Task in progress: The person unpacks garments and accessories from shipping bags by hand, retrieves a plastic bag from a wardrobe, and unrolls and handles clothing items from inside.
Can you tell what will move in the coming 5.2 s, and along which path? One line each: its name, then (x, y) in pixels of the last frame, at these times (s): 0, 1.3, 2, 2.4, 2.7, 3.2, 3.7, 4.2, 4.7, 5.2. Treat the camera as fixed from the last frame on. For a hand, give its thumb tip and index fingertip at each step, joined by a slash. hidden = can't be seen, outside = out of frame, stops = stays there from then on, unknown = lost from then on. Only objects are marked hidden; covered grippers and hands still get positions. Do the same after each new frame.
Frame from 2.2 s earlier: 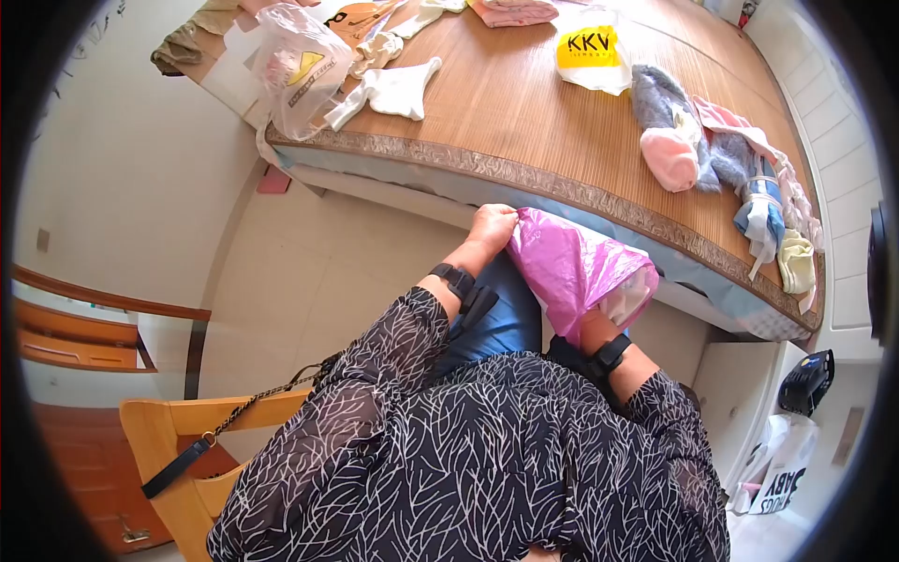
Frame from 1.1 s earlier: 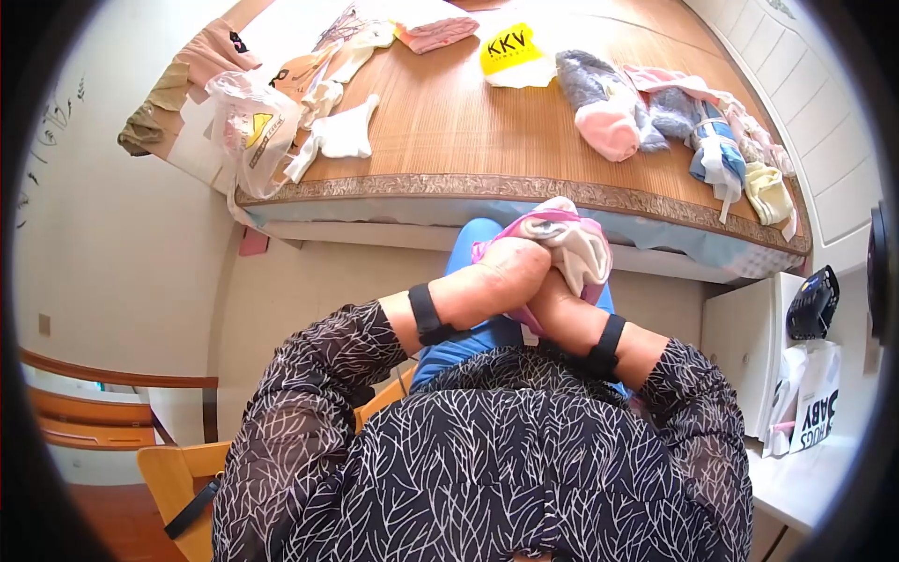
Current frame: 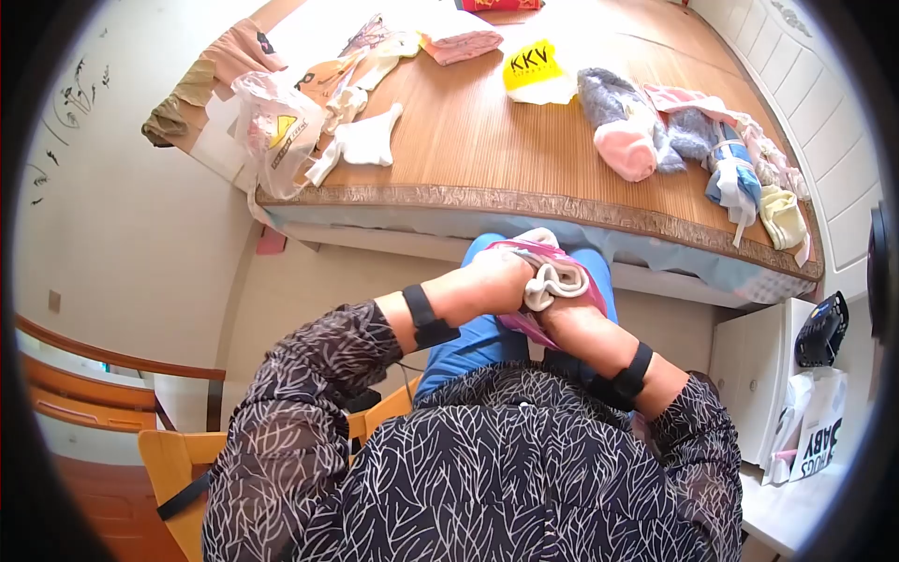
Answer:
pink plastic shipping bag with white label: (559, 274) (548, 288) (510, 278) (508, 279) (514, 275) (510, 265) (512, 257) (447, 125) (435, 121) (435, 121)
small pink fuzzy hat: (625, 152) (625, 152) (625, 152) (625, 152) (625, 152) (625, 152) (625, 152) (623, 149) (544, 141) (528, 117)
cream underwear: (642, 118) (642, 118) (642, 118) (642, 118) (642, 118) (642, 118) (642, 118) (642, 118) (642, 118) (663, 85)
left hand: (534, 292)/(545, 280) (522, 301)/(526, 287) (533, 308)/(540, 293) (471, 298)/(469, 275) (522, 296)/(473, 247) (516, 299)/(505, 294) (497, 269)/(508, 266) (431, 141)/(442, 143) (505, 174)/(510, 181) (509, 137)/(510, 139)
right hand: (519, 297)/(520, 267) (601, 292)/(604, 268) (530, 345)/(536, 343) (511, 364)/(512, 359) (518, 337)/(511, 327) (518, 323)/(508, 274) (567, 260)/(569, 234) (639, 157)/(649, 139) (587, 125)/(593, 119) (678, 78)/(663, 78)

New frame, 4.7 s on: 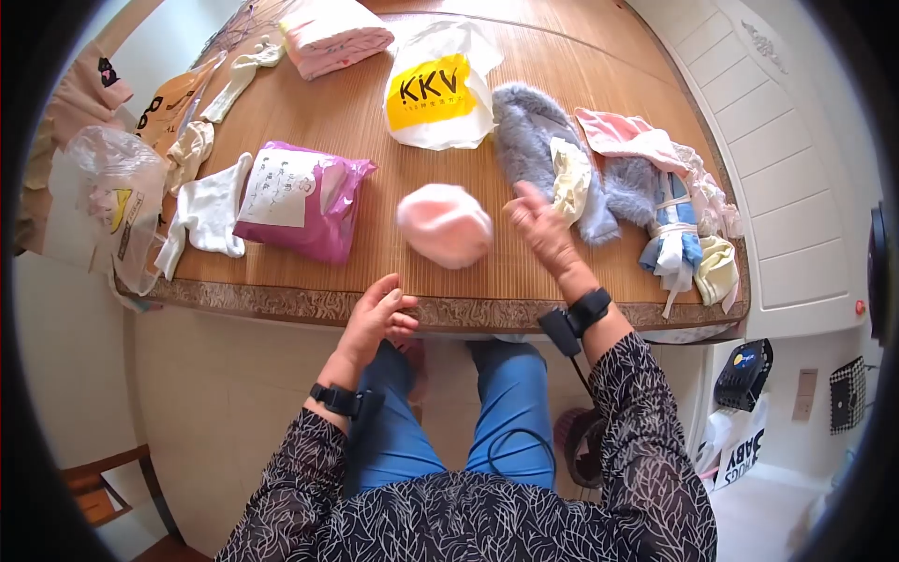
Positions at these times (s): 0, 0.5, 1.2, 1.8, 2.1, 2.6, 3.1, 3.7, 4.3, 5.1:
small pink fuzzy hat: (445, 225) (422, 190) stops
cream underwear: (569, 178) (629, 156) (427, 441) (449, 512) (472, 517) (472, 500) (538, 374) (575, 397) (567, 254) (582, 249)
left hand: (394, 289)/(400, 282) (395, 220)/(398, 223) (435, 413)/(459, 389) (447, 509)/(465, 472) (453, 507)/(463, 473) (483, 486)/(495, 443) (482, 295)/(496, 287) (594, 345)/(578, 322) (438, 172)/(435, 178) (420, 194)/(424, 157)
right hand: (511, 209)/(517, 189) (656, 156)/(632, 147) (543, 434)/(536, 411) (493, 492)/(493, 476) (512, 487)/(504, 467) (547, 431)/(539, 406) (610, 363)/(615, 350) (664, 311)/(659, 275) (691, 227)/(682, 222) (715, 217)/(705, 201)

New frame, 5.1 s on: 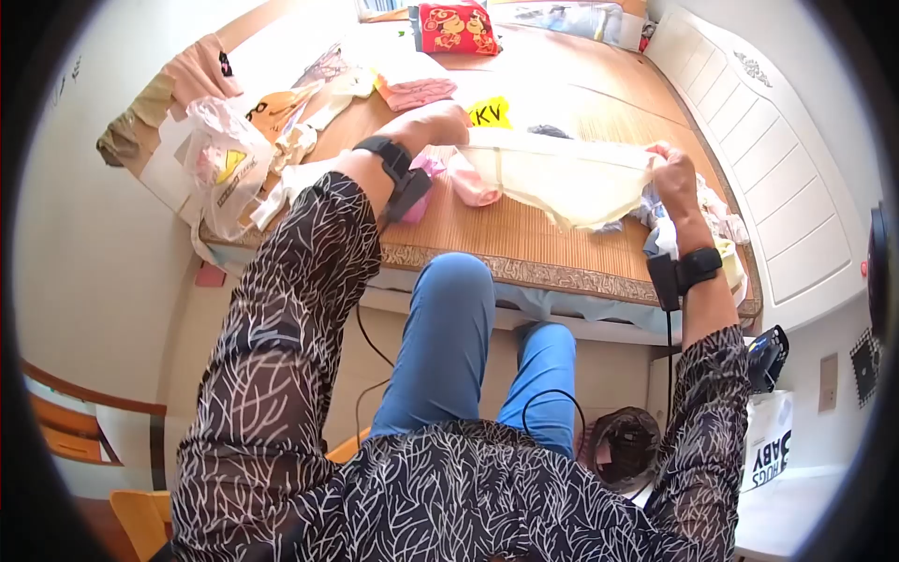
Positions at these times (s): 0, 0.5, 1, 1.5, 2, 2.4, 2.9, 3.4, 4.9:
cream underwear: (562, 176) (601, 229) (577, 221) (542, 202) (565, 264) (562, 217) (546, 213) (460, 307) (438, 320)
left hand: (473, 144)/(476, 133) (609, 223)/(614, 213) (591, 142)/(592, 151) (606, 150)/(607, 160) (519, 219)/(512, 212) (484, 198)/(468, 195) (443, 191)/(432, 192) (375, 309)/(387, 290) (357, 275)/(367, 255)
right hand: (651, 154)/(646, 150) (616, 145)/(608, 143) (661, 216)/(658, 223) (602, 180)/(575, 153) (652, 259)/(646, 249) (640, 257)/(645, 246) (638, 239)/(636, 235) (572, 408)/(568, 394) (513, 240)/(514, 243)

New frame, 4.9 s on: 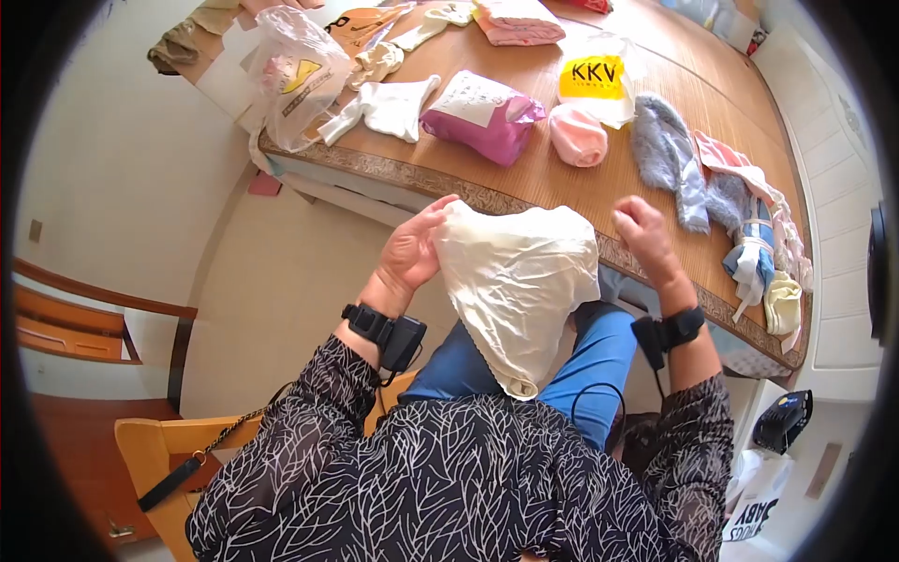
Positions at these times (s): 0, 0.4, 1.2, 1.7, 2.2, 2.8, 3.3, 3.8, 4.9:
cream underwear: (520, 284) (531, 245) (639, 142) (533, 270) (531, 274) (530, 302) (525, 312) (528, 304) (527, 291)
left hand: (441, 216)/(456, 195) (505, 93)/(515, 54) (525, 117)/(528, 101) (444, 316)/(450, 310) (444, 268)/(446, 268) (432, 317)/(433, 326) (425, 336)/(427, 339) (462, 302)/(464, 295) (574, 290)/(588, 279)
right hand: (614, 217)/(614, 220) (503, 141)/(493, 119) (771, 120)/(758, 100) (606, 353)/(599, 347) (610, 317)/(595, 303) (614, 361)/(600, 360) (610, 376)/(599, 376) (602, 374)/(604, 365) (597, 304)/(587, 254)

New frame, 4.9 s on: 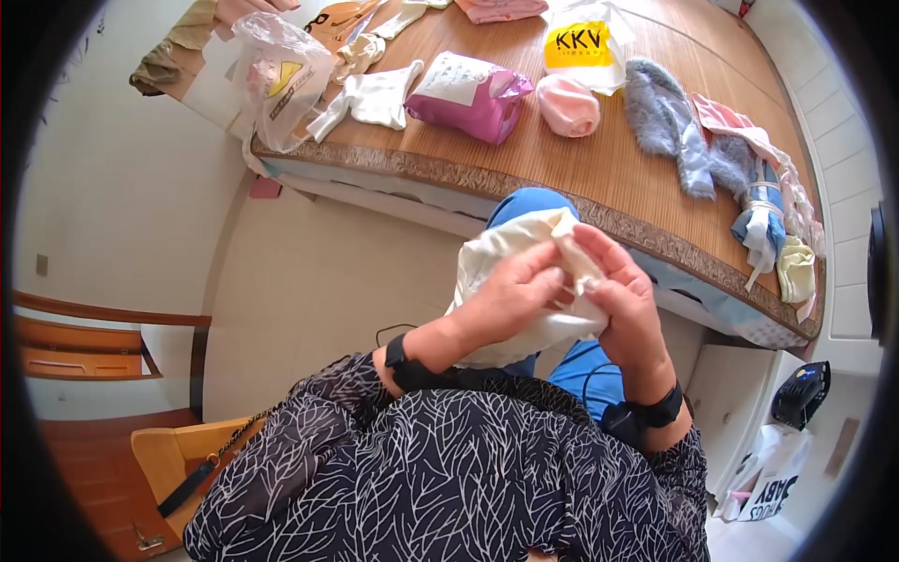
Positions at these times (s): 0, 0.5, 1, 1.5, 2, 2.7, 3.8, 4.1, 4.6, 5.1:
cream underwear: (520, 274) (557, 305) (549, 327) (544, 315) (531, 251) (536, 235) (606, 203) (646, 200) (649, 244) (676, 273)
left hand: (567, 271)/(583, 258) (584, 271)/(591, 236) (532, 294)/(537, 235) (506, 301)/(515, 220) (468, 211)/(463, 180) (533, 285)/(538, 265) (555, 122)/(580, 131) (606, 144)/(629, 170) (645, 201)/(647, 195) (632, 165)/(632, 178)
right hand: (592, 285)/(579, 230) (624, 366)/(606, 317) (614, 350)/(588, 325) (616, 361)/(592, 335) (630, 215)/(639, 184) (608, 253)/(608, 246) (646, 203)/(648, 187) (725, 168)/(705, 139) (670, 238)/(665, 203) (727, 212)/(684, 196)

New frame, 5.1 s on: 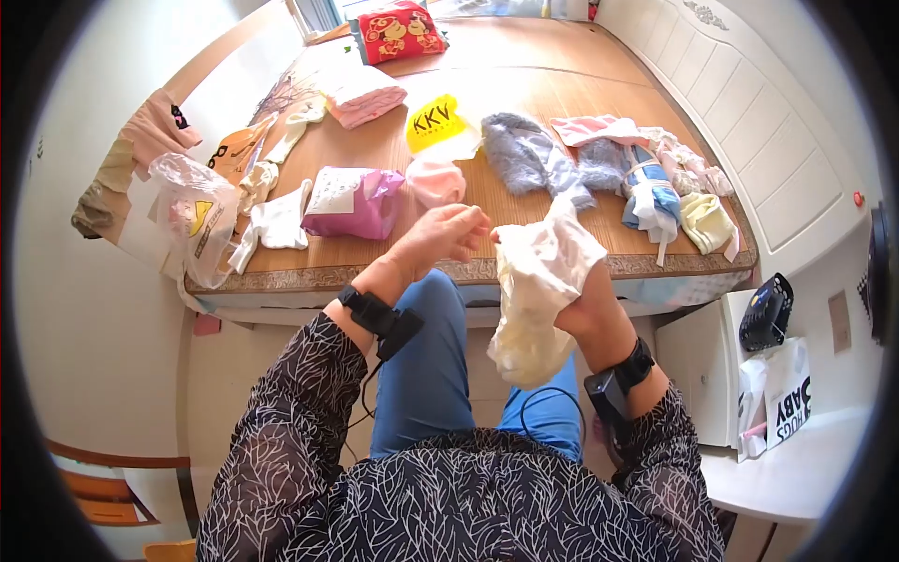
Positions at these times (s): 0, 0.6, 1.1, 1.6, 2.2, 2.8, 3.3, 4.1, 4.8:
cream underwear: (541, 288) (506, 288) (523, 295) (508, 315) (539, 312) (522, 271) (483, 241) (442, 219) (284, 142)
left hand: (479, 217)/(487, 227) (476, 188)/(487, 205) (464, 216)/(472, 224) (564, 304)/(547, 314) (483, 254)/(488, 267) (412, 238)/(401, 239) (392, 191)/(374, 188) (392, 190)/(397, 182) (268, 128)/(249, 111)
right hand: (561, 217)/(515, 224) (596, 267)/(543, 276) (581, 301)/(560, 287) (557, 341)/(524, 300) (612, 373)/(613, 363) (622, 293)/(616, 289) (601, 247)/(594, 256) (533, 194)/(551, 196) (551, 335)/(550, 334)

